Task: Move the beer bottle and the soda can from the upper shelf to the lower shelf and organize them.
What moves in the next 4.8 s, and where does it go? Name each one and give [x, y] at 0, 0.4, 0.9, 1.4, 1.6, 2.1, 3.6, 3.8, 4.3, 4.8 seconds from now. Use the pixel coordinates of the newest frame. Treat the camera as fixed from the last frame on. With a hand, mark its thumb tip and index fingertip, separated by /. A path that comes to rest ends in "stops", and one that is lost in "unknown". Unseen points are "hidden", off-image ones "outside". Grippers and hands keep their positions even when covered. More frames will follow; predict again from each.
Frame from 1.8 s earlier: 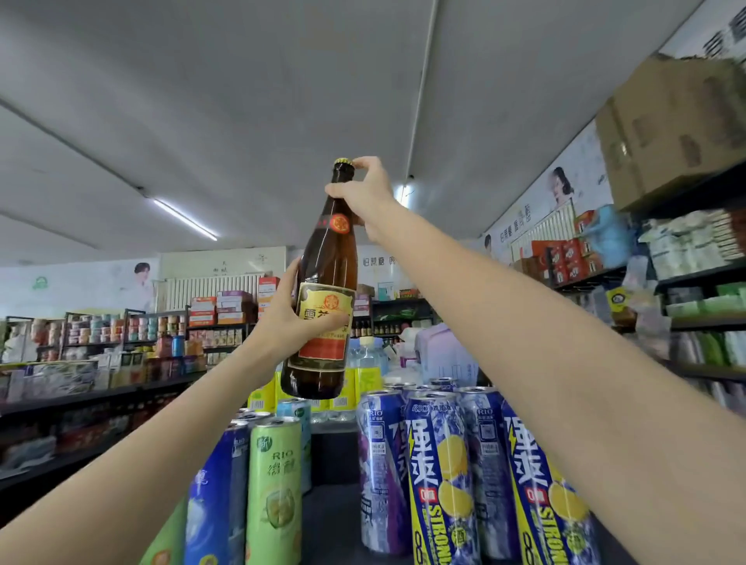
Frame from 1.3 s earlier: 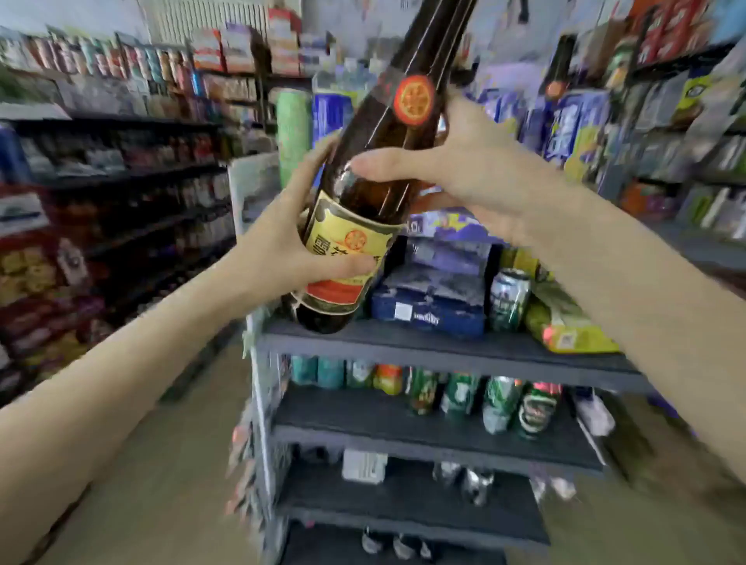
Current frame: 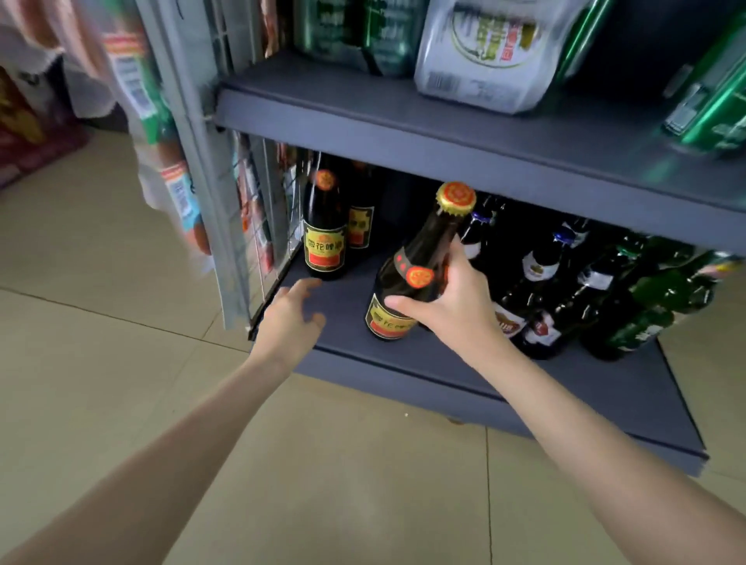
brown beer bottle with yellow label: [414, 270] [378, 237] [393, 227] [399, 211] [400, 206] [385, 221] hidden hidden hidden hidden
left hand: [314, 315]/[316, 278] [284, 312]/[291, 275] [305, 306]/[310, 265] [295, 320]/[300, 270] [294, 322]/[299, 271] [273, 301]/[278, 252] [685, 127]/[709, 6] [690, 124]/outside [659, 123]/[683, 16] unknown
right hand: [387, 302]/[415, 249] [354, 240]/[403, 191] [370, 234]/[428, 206] [380, 248]/[424, 222] [381, 252]/[420, 235] [386, 302]/[409, 255] outside outside outside unknown

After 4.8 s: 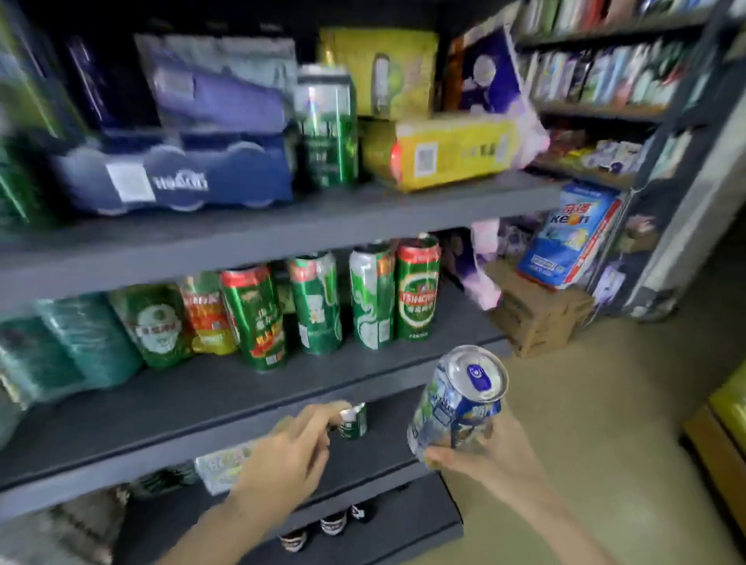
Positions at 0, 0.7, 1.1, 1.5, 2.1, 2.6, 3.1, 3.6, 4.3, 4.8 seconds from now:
tall blue and silver can marked 8: [457, 405] outside outside outside outside stops
left hand: [322, 451]/[354, 401] outside outside outside outside outside outside outside outside outside
right hand: [427, 466]/[443, 396] outside outside outside outside outside outside outside outside outside

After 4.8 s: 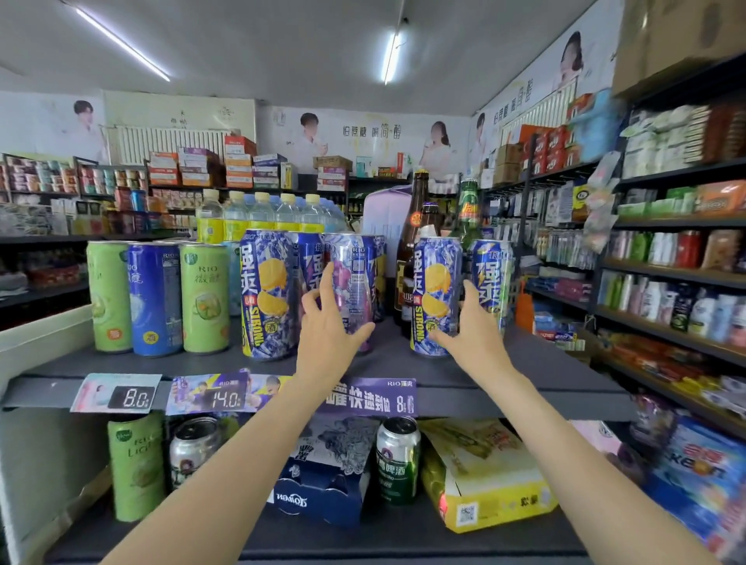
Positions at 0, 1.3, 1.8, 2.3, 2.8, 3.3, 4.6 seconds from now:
tall blue lemon Strong can: [436, 296] [388, 295] [388, 295] [388, 295] hidden hidden hidden
dark U8 beer bottle with blue cap: [429, 231] [425, 278] [431, 279] outside outside outside outside
left hand: [373, 322]/[330, 261] [355, 326]/[350, 262] [355, 322]/[347, 262] outside outside outside outside
right hand: [427, 330]/[460, 277] [406, 253]/[440, 227] [409, 250]/[431, 218] outside/[346, 483] outside outside outside

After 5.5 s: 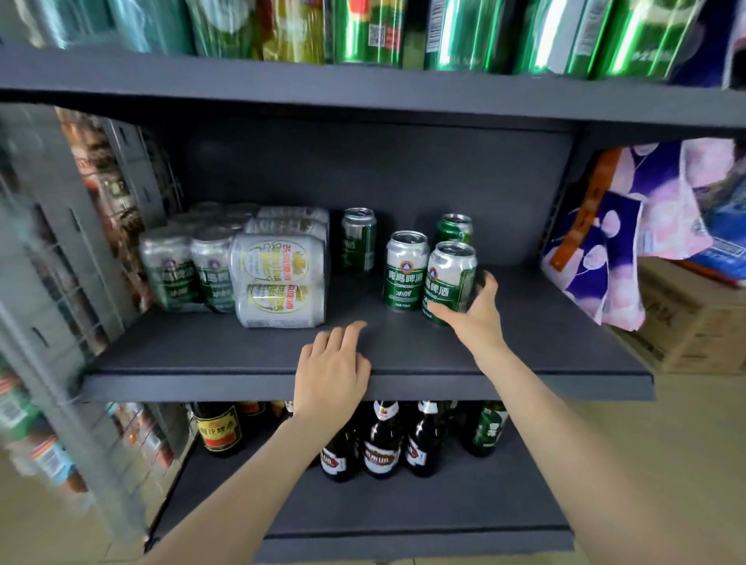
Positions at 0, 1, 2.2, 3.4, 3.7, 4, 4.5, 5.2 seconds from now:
short green and silver Tsingtao can: [406, 270] [403, 269] [385, 261] stops
short green and silver Tsingtao can: [449, 282] [474, 282] [460, 273] stops
tall green can with red top and watermelon print: [368, 31] [368, 31] outside outside outside outside stops
tall green Tsingtao can with red top: [647, 38] [647, 38] outside outside stops
tall green and white Snow beer can: [464, 35] [464, 35] [464, 35] outside outside outside outside outside
tall green can with silver swirl: [562, 37] [562, 37] [562, 37] [562, 37] [562, 37] [562, 37] outside outside
left hand: [357, 353]/[360, 330] [421, 295]/[382, 251] [421, 0]/outside [274, 1]/outside [247, 11]/outside outside [405, 11]/outside [405, 5]/outside
right hand: [428, 304]/[478, 270] [448, 302]/[494, 276] [614, 8]/outside [437, 9]/outside outside outside [480, 36]/outside [471, 71]/[478, 8]

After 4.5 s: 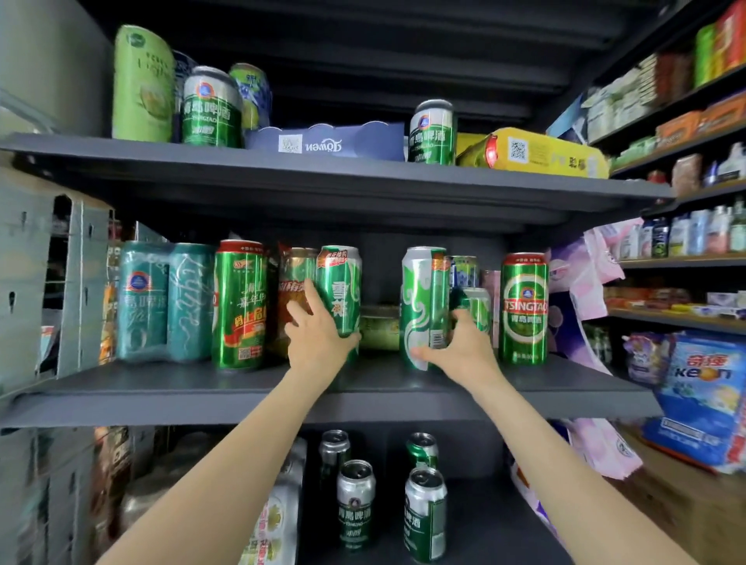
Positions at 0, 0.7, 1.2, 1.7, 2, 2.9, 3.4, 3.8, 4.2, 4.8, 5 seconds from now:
tall blue lemon Strong can: hidden hidden hidden hidden hidden [295, 21] [295, 21] [297, 12] outside outside outside
tall green can with silver swirl: [424, 308] [370, 301] stops
light green RIO can: [380, 331] [408, 330] [416, 340] [456, 352] [466, 332] outside outside outside outside outside outside
left hand: [362, 331]/[304, 277] [361, 329]/[338, 259] [361, 329]/[336, 258] [358, 320]/[338, 260] [434, 290]/[435, 306] outside outside outside outside outside outside
right hand: [409, 351]/[444, 314] [411, 349]/[412, 308] [401, 343]/[396, 301] [463, 357]/[481, 329] [474, 357]/[491, 325] [529, 20]/outside outside outside outside outside outside

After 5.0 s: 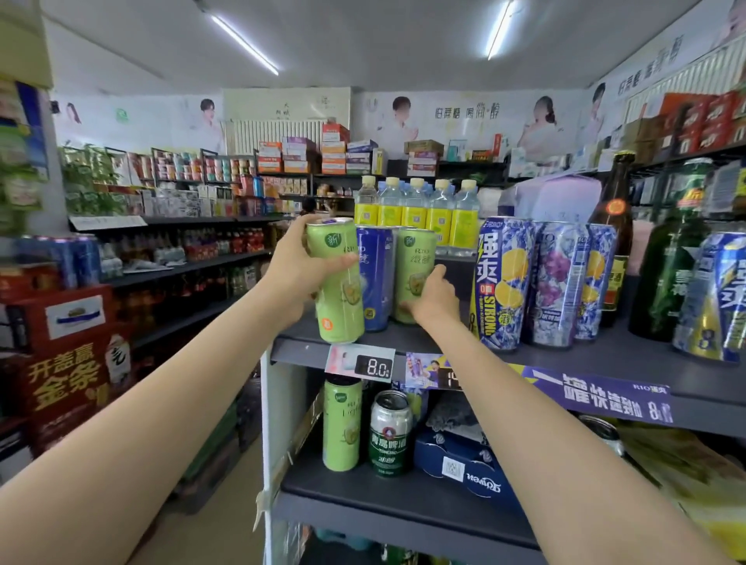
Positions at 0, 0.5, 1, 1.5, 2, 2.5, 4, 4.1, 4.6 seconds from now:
light green RIO can: [336, 281] [359, 265] [424, 281] [425, 285] [425, 285] [423, 283] [435, 254] [435, 254] hidden
light green RIO Light can: [342, 423] [342, 423] [342, 423] [342, 423] [344, 427] [325, 391] [404, 274] [412, 280] [412, 294]
left hand: [356, 257]/[330, 220] [383, 238]/[348, 196] [385, 264]/[363, 233] [317, 407]/[318, 382] [364, 423]/[333, 401] [348, 388]/[349, 344] [416, 245]/[392, 229] [396, 244]/[372, 222] [329, 372]/[335, 341]
right hand: [405, 302]/[434, 272] [399, 317]/[405, 283] [404, 327]/[441, 291] [422, 293]/[431, 275] [497, 385]/[486, 356] [408, 329]/[430, 294] [392, 308]/[416, 263] [398, 311]/[427, 272] [450, 322]/[455, 285]

